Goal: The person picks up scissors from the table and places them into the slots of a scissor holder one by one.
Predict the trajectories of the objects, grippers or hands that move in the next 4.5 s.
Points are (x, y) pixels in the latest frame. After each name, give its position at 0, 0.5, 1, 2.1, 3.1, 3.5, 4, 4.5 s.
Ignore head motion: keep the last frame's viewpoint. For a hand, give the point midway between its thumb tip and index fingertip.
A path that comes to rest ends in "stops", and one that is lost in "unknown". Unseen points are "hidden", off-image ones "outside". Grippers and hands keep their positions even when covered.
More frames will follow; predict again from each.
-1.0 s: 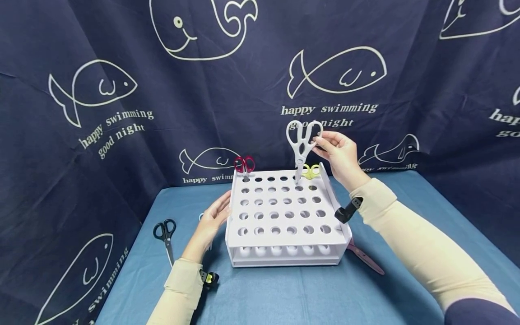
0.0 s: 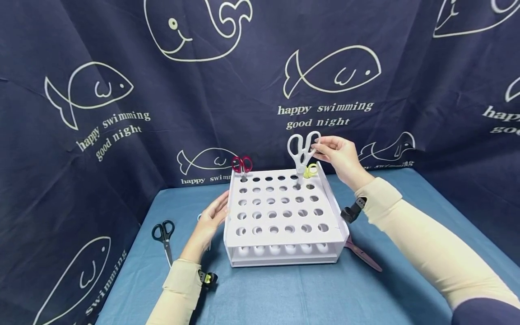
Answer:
large white scissors: (301, 162) (308, 168) (303, 170) (300, 173) stops
right hand: (320, 143) (323, 151) (321, 155) (320, 162) (316, 164) (320, 164) (328, 165) (339, 170)

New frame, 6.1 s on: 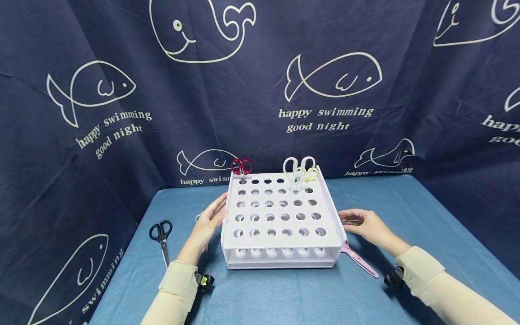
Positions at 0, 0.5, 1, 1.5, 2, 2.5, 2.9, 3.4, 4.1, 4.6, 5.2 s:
pink scissors: (353, 255) (353, 255) (353, 255) (353, 255) (353, 257) (352, 256) (358, 254) (363, 249) (374, 245) (378, 235) (379, 216)
right hand: (346, 221) (343, 231) (342, 238) (344, 240) (344, 241) (346, 235) (351, 232) (363, 229) (381, 227) (392, 219) (395, 203)

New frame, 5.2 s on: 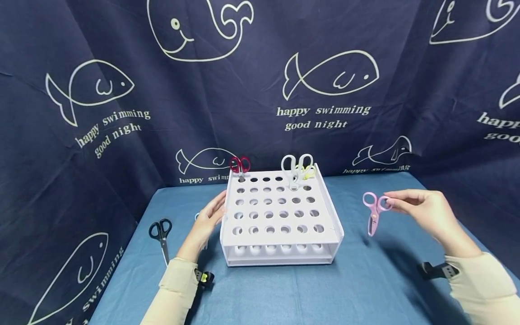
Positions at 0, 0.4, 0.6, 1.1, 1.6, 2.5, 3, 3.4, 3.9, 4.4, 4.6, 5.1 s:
pink scissors: (375, 212) (373, 200) (371, 194) (362, 185) (350, 180) (330, 180) (324, 185) (320, 193) (317, 198) (317, 201) (316, 202) (315, 205)
right hand: (392, 200) (391, 188) (391, 182) (387, 171) (376, 165) (352, 164) (344, 170) (338, 178) (335, 184) (334, 190) (333, 191) (331, 194)

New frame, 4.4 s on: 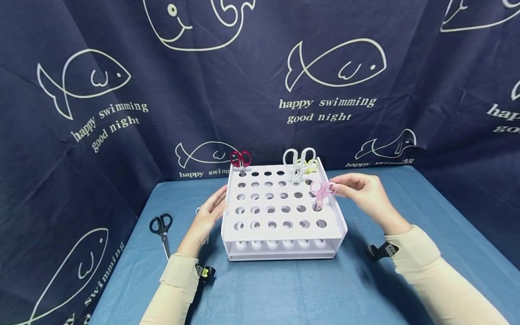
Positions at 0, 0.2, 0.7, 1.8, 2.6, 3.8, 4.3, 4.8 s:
right hand: (338, 185) (337, 186) (334, 190) (330, 193) stops

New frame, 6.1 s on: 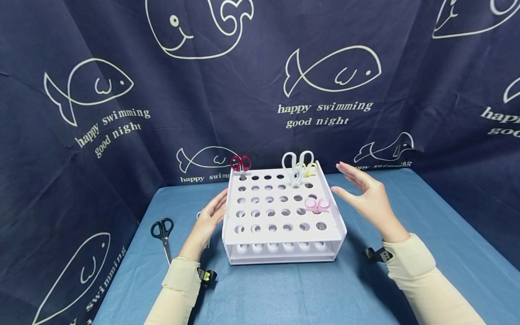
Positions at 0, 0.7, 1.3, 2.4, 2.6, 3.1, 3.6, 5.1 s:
right hand: (342, 178) (343, 178) (340, 184) (341, 188) (340, 188) (335, 188) stops

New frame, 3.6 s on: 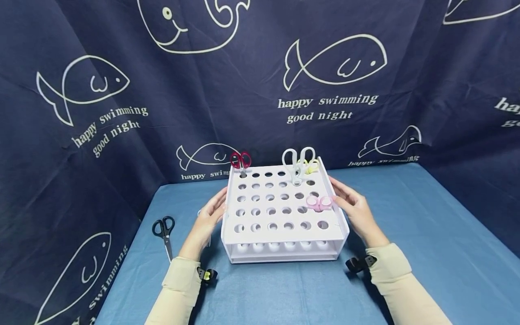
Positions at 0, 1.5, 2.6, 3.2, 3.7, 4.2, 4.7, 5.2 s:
left hand: (232, 196) (230, 196) (221, 182) (196, 173) (172, 170) (162, 180) (161, 192) (161, 203)

